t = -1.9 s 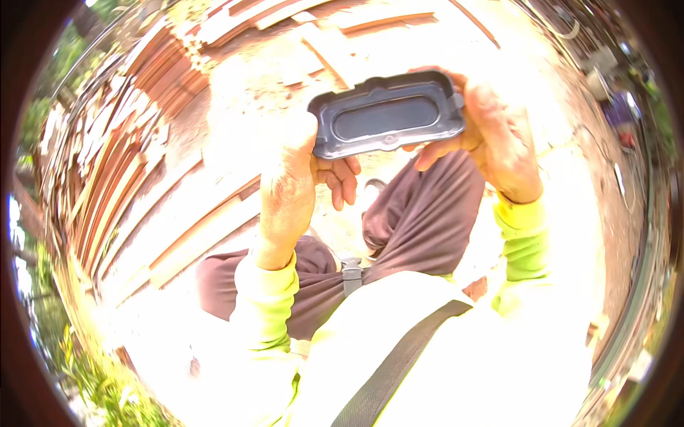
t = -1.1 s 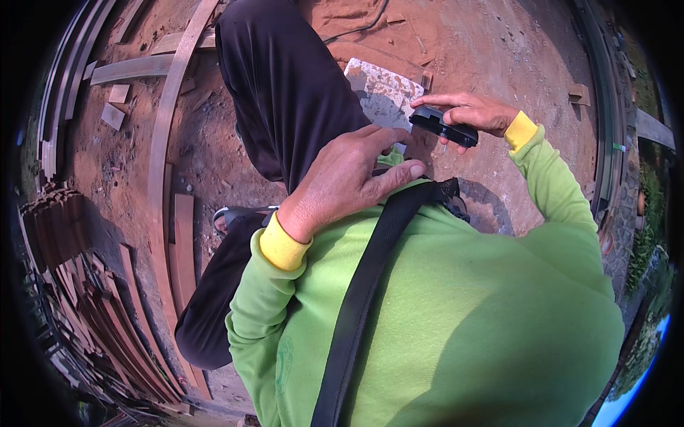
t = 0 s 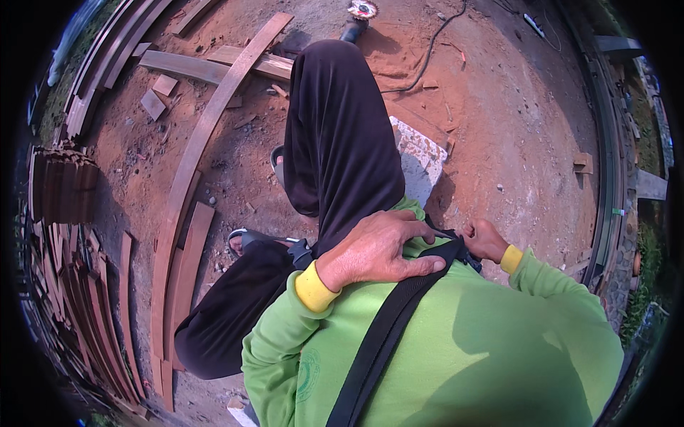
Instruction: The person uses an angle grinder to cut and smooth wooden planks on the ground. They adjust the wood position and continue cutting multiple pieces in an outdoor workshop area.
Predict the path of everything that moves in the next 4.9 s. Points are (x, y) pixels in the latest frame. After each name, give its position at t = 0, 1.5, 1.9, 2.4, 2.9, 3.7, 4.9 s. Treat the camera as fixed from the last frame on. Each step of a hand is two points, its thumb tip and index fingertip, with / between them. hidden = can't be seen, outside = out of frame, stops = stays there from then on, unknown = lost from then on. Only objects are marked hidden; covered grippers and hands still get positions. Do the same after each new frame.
long reddish wooden plank: (187, 171) (187, 171) (187, 171) (187, 171) (187, 171) (196, 135) (227, 109)
left hand: (437, 269)/(425, 240) (386, 131)/(373, 114) (354, 51)/(359, 43) (311, 37)/(328, 37) (177, 82)/(190, 77) (186, 189)/(166, 173) (223, 138)/(202, 122)
right hand: (455, 235)/(468, 239) (453, 237)/(448, 221) (453, 235)/(451, 226) (464, 196)/(457, 192) (387, 64)/(382, 57) (248, 69)/(235, 58) (331, 46)/(351, 48)

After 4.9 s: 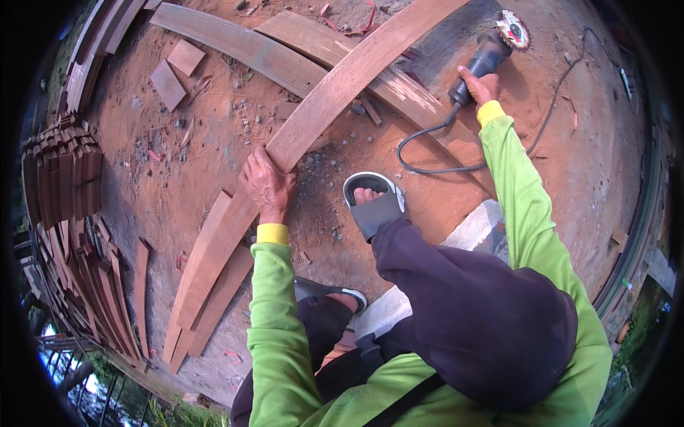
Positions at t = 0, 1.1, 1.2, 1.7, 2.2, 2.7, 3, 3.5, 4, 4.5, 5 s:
long reddish wooden plank: (305, 125) (314, 133) (313, 131) (331, 106) stops
angle grinder with toothed blade: (486, 62) (508, 88) (516, 95) (400, 126) (238, 143) (226, 244) (243, 248) (496, 112) (493, 69) (503, 64) (503, 74)
left hand: (295, 165)/(265, 138) (368, 106)/(331, 83) (382, 106)/(340, 79) (433, 157)/(411, 132) (296, 162)/(299, 128) (278, 233)/(283, 177) (313, 243)/(315, 171) (509, 175)/(491, 118) (511, 120)/(493, 91) (529, 119)/(509, 96) (518, 124)/(503, 104)
right hand: (459, 71)/(478, 80) (501, 100)/(493, 100) (504, 109)/(496, 106) (397, 191)/(417, 133) (393, 230)/(378, 206) (426, 222)/(429, 209) (463, 199)/(461, 180) (517, 36)/(428, 49) (512, 45)/(476, 54) (523, 47)/(491, 60) (520, 54)/(489, 63)

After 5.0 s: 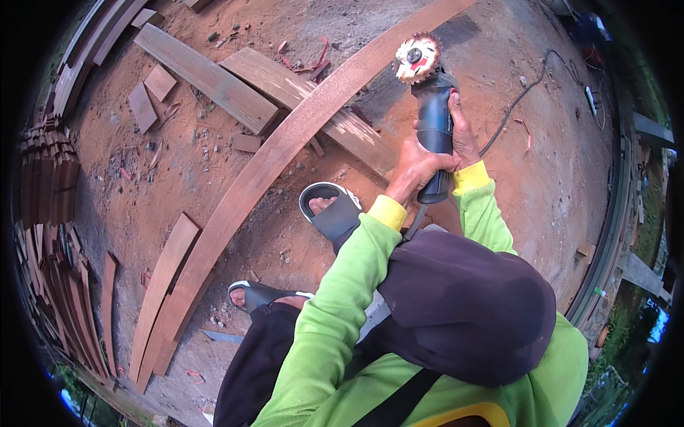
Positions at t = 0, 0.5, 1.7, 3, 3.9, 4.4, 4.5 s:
angle grinder with toothed blade: (433, 117) (427, 125) (440, 121) (432, 102) stops
left hand: (450, 163)/(438, 144) (437, 167)/(426, 142) (446, 165)/(427, 129) (324, 185)/(308, 169) (87, 161)/(75, 153) (121, 306)/(116, 288) (154, 335)/(165, 323)
right hand: (456, 93)/(426, 104) (451, 101)/(417, 106) (438, 102)/(431, 107) (435, 106)/(448, 113) (312, 183)/(309, 160) (347, 193)/(350, 180) (389, 197)/(394, 186)

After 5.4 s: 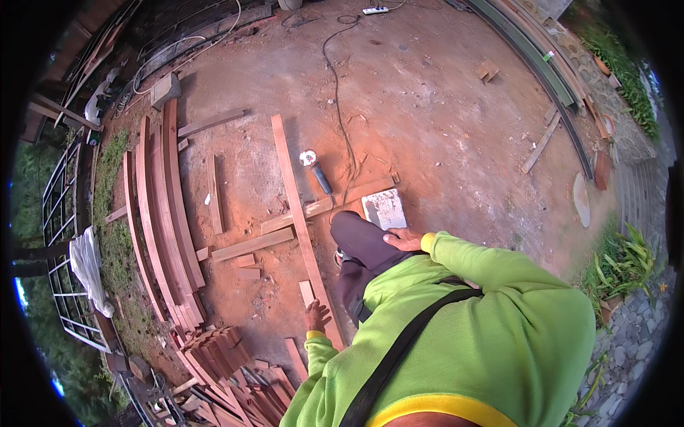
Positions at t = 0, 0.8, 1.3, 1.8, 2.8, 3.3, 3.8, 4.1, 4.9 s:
black power plug with cord: (356, 17) (356, 17) (356, 17) (356, 17) (356, 17) (356, 17) (356, 17) (356, 17) (377, 10)
left hand: (316, 299)/(317, 299) (337, 191)/(334, 197) (381, 86)/(377, 91) (374, 46)/(373, 52) (379, 13)/(371, 21) (376, 15)/(366, 20) (381, 13)/(373, 18) stops
right hand: (384, 237)/(385, 235) (429, 167)/(435, 162) (451, 115)/(450, 119) (440, 70)/(441, 77) (410, 5)/(412, 9) outside/(376, 2) (369, 17)/(371, 19) (363, 26)/(366, 29) (380, 13)/(382, 15)

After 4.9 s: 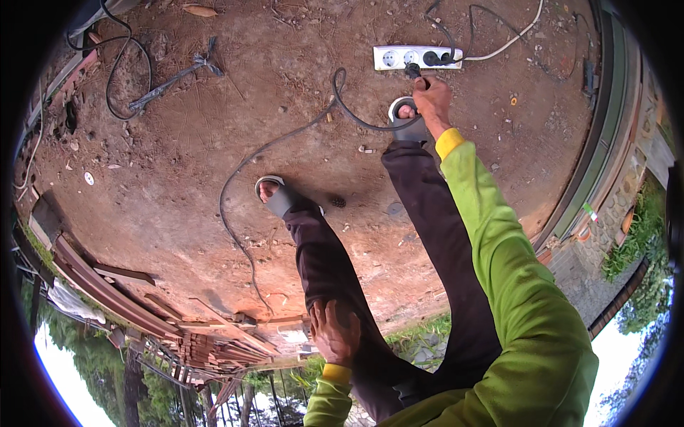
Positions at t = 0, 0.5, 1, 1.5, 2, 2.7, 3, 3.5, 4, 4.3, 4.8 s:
black power plug with cord: (414, 72) (393, 59) (388, 58) (385, 59) (386, 57) (386, 56) (383, 62) (383, 62) (383, 62) (383, 62) hidden
left hand: (351, 315)/(331, 301) (352, 315)/(332, 302) (352, 315)/(332, 301) (354, 315)/(333, 301) (356, 313)/(335, 299) (353, 314)/(333, 301) (346, 306)/(325, 293) (345, 322)/(324, 301) (375, 370)/(354, 346) (372, 359)/(358, 342) (377, 356)/(374, 342)
right hand: (414, 78)/(416, 85) (398, 66)/(407, 68) (392, 66)/(397, 61) (383, 65)/(391, 59) (384, 65)/(389, 61) (384, 52)/(394, 64) (414, 94)/(420, 118) (411, 285)/(417, 283) (476, 255)/(479, 242) (459, 248)/(473, 216) (317, 380)/(318, 365)

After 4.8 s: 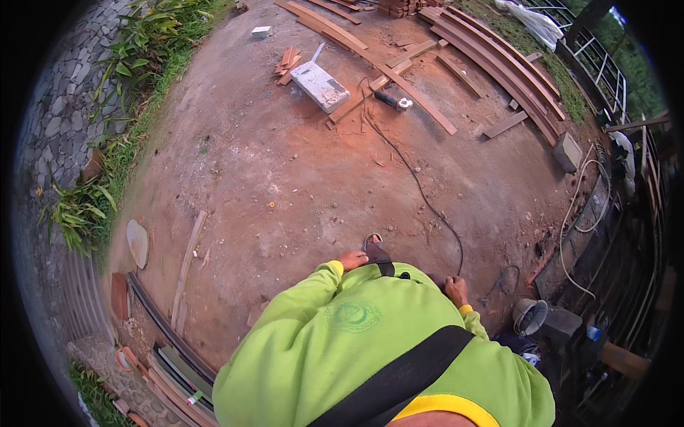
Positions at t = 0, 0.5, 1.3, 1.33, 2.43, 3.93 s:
left hand: (368, 259)/(367, 258) (338, 238)/(338, 241) (302, 138)/(298, 139) (301, 139)/(298, 139) (280, 85)/(277, 97) (302, 16)/(297, 16)
right hand: (448, 277)/(446, 281) (422, 205)/(425, 209) (390, 120)/(393, 128) (390, 121)/(393, 129) (339, 53)/(346, 59) (332, 28)/(341, 32)

